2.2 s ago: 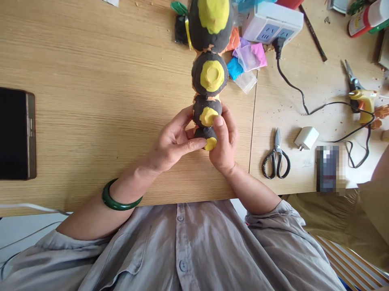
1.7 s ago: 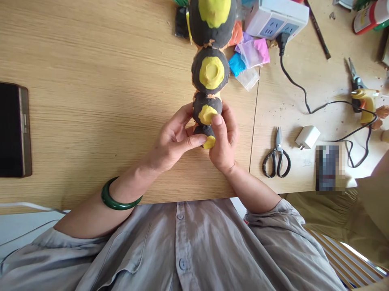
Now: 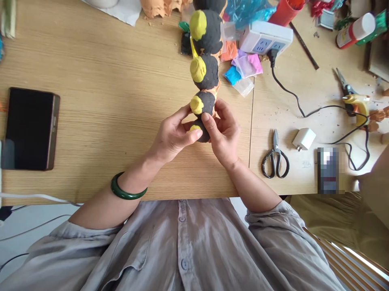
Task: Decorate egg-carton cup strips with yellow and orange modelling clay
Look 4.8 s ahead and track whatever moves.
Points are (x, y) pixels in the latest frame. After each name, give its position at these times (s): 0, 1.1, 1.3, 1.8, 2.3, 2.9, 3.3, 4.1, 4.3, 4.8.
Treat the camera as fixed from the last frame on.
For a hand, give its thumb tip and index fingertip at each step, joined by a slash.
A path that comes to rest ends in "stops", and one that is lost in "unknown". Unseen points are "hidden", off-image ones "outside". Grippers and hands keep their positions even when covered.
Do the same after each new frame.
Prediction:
egg-carton strip with black and yellow clay: (205, 57) (210, 61) (211, 60) (211, 59) (204, 57) (183, 69) (183, 68) (190, 70) (190, 70) (195, 68)
left hand: (205, 131)/(210, 106) (201, 121)/(212, 103) (209, 137)/(206, 95) (208, 133)/(209, 101) (197, 118)/(201, 92) (207, 130)/(202, 113) (209, 133)/(202, 113) (210, 131)/(205, 110) (210, 130)/(202, 110) (204, 123)/(204, 111)
right hand: (202, 113)/(205, 99) (207, 104)/(207, 99) (206, 106)/(207, 99) (204, 107)/(206, 97) (209, 107)/(206, 95) (197, 102)/(198, 102) (198, 98)/(197, 106) (202, 100)/(196, 104) (201, 100)/(197, 105) (205, 101)/(201, 103)

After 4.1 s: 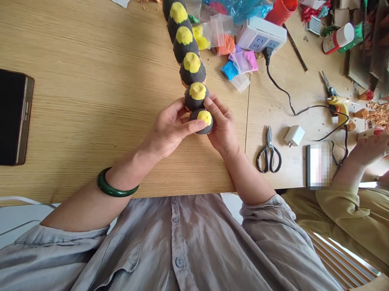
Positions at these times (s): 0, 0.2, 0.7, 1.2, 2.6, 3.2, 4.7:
egg-carton strip with black and yellow clay: (190, 56) (190, 56) (196, 54) (196, 54) (201, 52) (204, 46) (198, 37)
left hand: (210, 121)/(203, 101) (210, 120)/(200, 101) (204, 112)/(203, 102) (205, 121)/(201, 105) (206, 131)/(204, 97) (204, 128)/(202, 98) (200, 112)/(200, 101)
right hand: (201, 90)/(194, 95) (201, 90)/(195, 96) (205, 91)/(200, 94) (199, 93)/(197, 92) (202, 92)/(198, 91) (195, 99)/(197, 89) (203, 99)/(204, 87)

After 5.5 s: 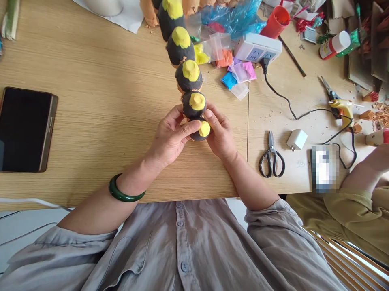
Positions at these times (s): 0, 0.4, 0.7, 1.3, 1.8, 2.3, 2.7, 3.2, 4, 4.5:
egg-carton strip with black and yellow clay: (185, 62) (191, 61) (194, 63) (205, 61) (208, 54) (206, 54) (206, 54) (203, 52) (201, 56) (194, 59)
left hand: (201, 121)/(195, 110) (201, 123)/(199, 107) (207, 133)/(201, 107) (209, 135)/(203, 99) (206, 136)/(205, 100) (205, 133)/(204, 104) (208, 138)/(206, 105) (208, 135)/(201, 109) (204, 127)/(204, 103) (201, 130)/(202, 108)
right hand: (200, 104)/(193, 105) (202, 104)/(197, 100) (204, 104)/(198, 100) (207, 105)/(201, 99) (204, 104)/(202, 96) (200, 111)/(203, 97) (203, 111)/(207, 98) (197, 111)/(203, 98) (205, 107)/(204, 99) (201, 115)/(198, 100)

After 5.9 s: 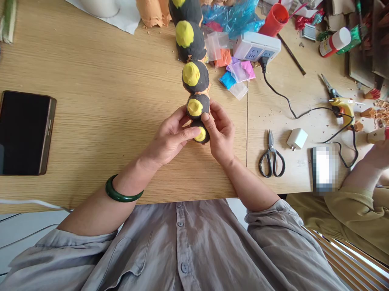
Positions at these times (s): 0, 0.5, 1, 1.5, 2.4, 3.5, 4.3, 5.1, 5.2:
egg-carton strip with black and yellow clay: (193, 62) (190, 63) (184, 58) (172, 55) (165, 62) (169, 61) (164, 52) (164, 55) (167, 56)
left hand: (204, 129)/(204, 107) (206, 129)/(201, 108) (198, 120)/(193, 102) (193, 115)/(183, 101) (199, 123)/(194, 105) (201, 123)/(198, 106) (193, 113)/(192, 102) (200, 118)/(194, 101) (199, 117)/(194, 102)

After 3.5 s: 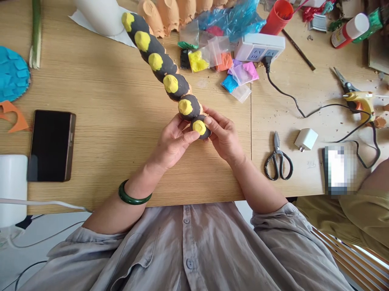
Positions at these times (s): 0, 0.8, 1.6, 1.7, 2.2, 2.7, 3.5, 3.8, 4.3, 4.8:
egg-carton strip with black and yellow clay: (170, 76) (165, 68) (165, 72) (168, 72) (171, 70) (178, 78) (181, 77) (179, 75) (177, 70) (178, 70)
left hand: (202, 132)/(200, 114) (194, 124)/(194, 111) (200, 127)/(195, 110) (200, 127)/(196, 111) (196, 125)/(195, 112) (193, 127)/(199, 114) (199, 127)/(200, 118) (193, 123)/(195, 119) (197, 124)/(195, 113) (196, 124)/(190, 109)

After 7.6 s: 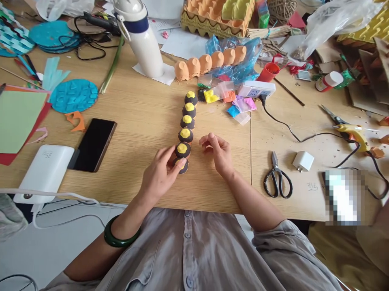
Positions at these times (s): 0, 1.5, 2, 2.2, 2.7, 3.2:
left hand: (186, 158)/(179, 147) (190, 139)/(190, 140) (177, 138)/(178, 135) (171, 141)/(172, 142) (182, 130)/(183, 132) (183, 126)/(186, 129)
right hand: (208, 129)/(200, 144) (199, 137)/(196, 143) stops

